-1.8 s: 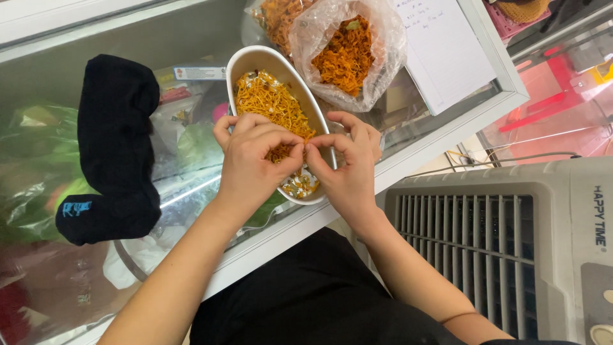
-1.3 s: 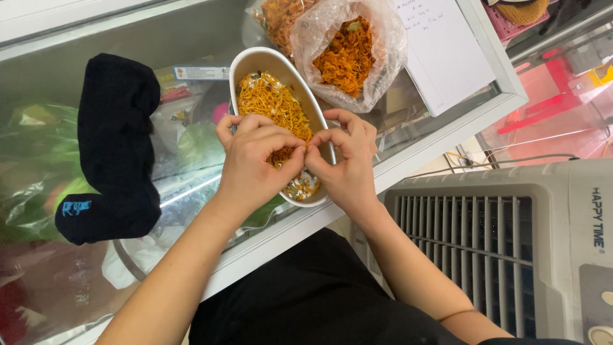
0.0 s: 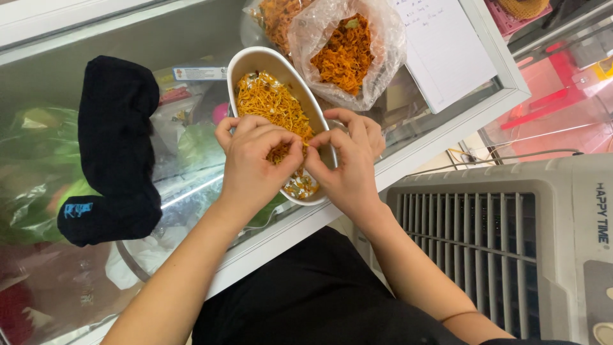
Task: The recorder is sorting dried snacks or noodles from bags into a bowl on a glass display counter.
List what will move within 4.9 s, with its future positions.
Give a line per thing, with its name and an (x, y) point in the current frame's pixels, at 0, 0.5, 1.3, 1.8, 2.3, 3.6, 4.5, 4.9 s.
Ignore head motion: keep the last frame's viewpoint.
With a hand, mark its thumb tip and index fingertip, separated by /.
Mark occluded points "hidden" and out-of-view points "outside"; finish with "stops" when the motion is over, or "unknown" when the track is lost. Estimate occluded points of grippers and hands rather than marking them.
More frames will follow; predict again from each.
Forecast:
right hand: (309, 154)/(315, 148) (316, 155)/(319, 143) (313, 151)/(315, 145) (309, 154)/(314, 149) (317, 151)/(318, 147) (322, 144)/(329, 143) (354, 95)/(360, 86) (360, 96)/(363, 97)

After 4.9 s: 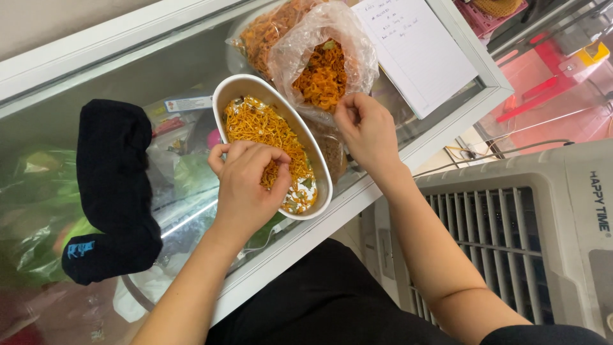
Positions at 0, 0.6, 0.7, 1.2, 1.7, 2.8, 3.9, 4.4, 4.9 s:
clump of orange dried shredded snack: hidden hidden hidden (329, 94) (320, 86) (290, 133) (284, 147) (269, 143) (259, 130)
left hand: (285, 168)/(284, 162) (300, 143)/(298, 137) (309, 126)/(308, 119) (321, 100)/(316, 97) (308, 87)/(302, 85) (276, 142)/(286, 148) (270, 154)/(265, 148) (259, 149)/(251, 144) (250, 140)/(248, 136)
right hand: (341, 108)/(344, 109) (342, 106)/(341, 115) (340, 106)/(340, 114) (334, 109)/(339, 97) (321, 97)/(325, 80) (310, 144)/(314, 121) (303, 154)/(303, 149) (316, 142)/(315, 141) (327, 88)/(335, 78)

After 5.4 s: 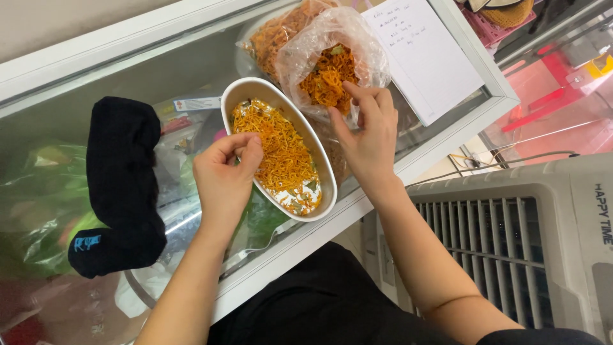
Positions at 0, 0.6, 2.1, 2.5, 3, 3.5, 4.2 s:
clump of orange dried shredded snack: (267, 137) (282, 143) (273, 145) (290, 149) (295, 152) (292, 151) (294, 156)
left hand: (257, 141)/(256, 137) (274, 149)/(270, 146) (255, 148)/(261, 140) (281, 154)/(277, 144) (287, 161)/(284, 150) (287, 162)/(282, 155) (289, 161)/(285, 156)
right hand: (331, 113)/(341, 89) (298, 150)/(299, 138) (316, 144)/(318, 141) (308, 154)/(307, 147) (304, 158)/(306, 151) (303, 154)/(303, 145) (300, 158)/(302, 153)

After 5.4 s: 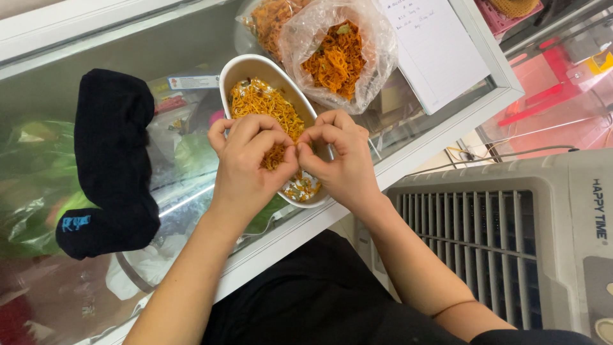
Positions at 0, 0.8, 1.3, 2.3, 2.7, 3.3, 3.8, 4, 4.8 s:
clump of orange dried shredded snack: (295, 145) (289, 139) (271, 130) (299, 144) (295, 143) (294, 144) (299, 150) (300, 149) (292, 137)
left hand: (294, 153)/(287, 146) (283, 147)/(277, 140) (268, 135)/(261, 128) (294, 155)/(289, 149) (292, 151)/(285, 144) (292, 152)/(284, 146) (296, 157)/(290, 149) (296, 157)/(290, 149) (274, 140)/(275, 128)
right hand: (302, 149)/(306, 142) (322, 143)/(324, 138) (337, 136)/(338, 134) (313, 142)/(314, 138) (301, 151)/(303, 143) (300, 151)/(302, 143) (306, 151)/(308, 148) (307, 152)/(310, 148) (304, 148)/(314, 141)

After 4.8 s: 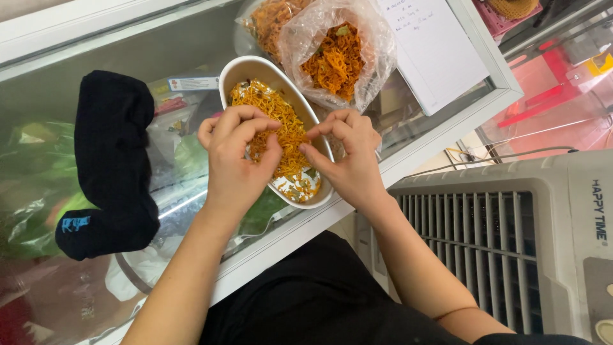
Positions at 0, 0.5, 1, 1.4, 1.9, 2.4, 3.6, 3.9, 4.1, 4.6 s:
clump of orange dried shredded snack: (292, 138) (289, 134) (291, 135) (289, 138) (275, 129) (283, 132) (283, 134) (291, 133) (288, 136) (268, 127)
left hand: (274, 141)/(275, 129) (276, 138)/(270, 108) (282, 136)/(277, 111) (279, 133)/(273, 112) (264, 123)/(255, 105) (273, 128)/(265, 107) (271, 128)/(258, 104) (284, 137)/(272, 111) (278, 132)/(266, 107) (258, 121)/(244, 103)
right hand: (304, 149)/(314, 142) (294, 147)/(298, 131) (301, 139)/(306, 132) (307, 141)/(312, 136) (324, 142)/(326, 140) (303, 143)/(306, 134) (298, 154)/(308, 146) (298, 143)/(301, 135) (303, 143)/(305, 138) (311, 148)/(314, 147)

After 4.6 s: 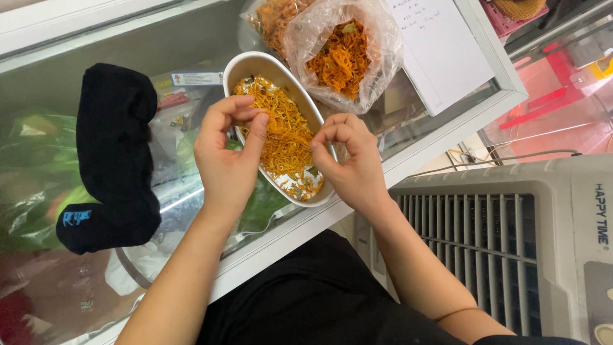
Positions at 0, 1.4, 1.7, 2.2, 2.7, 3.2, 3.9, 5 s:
clump of orange dried shredded snack: (274, 126) (293, 136) (294, 138) (276, 126) (281, 125) (297, 135) (289, 139) (278, 124)
left hand: (264, 118)/(250, 100) (288, 136)/(283, 133) (289, 140)/(283, 138) (274, 130)/(269, 130) (278, 130)/(275, 127) (294, 144)/(287, 138) (276, 137)/(273, 135) (275, 128)/(271, 125)
right hand: (316, 147)/(319, 146) (300, 152)/(301, 138) (300, 144)/(304, 133) (311, 148)/(316, 147) (308, 146)/(311, 138) (305, 142)/(309, 135) (309, 145)/(312, 139) (320, 134)/(324, 128)

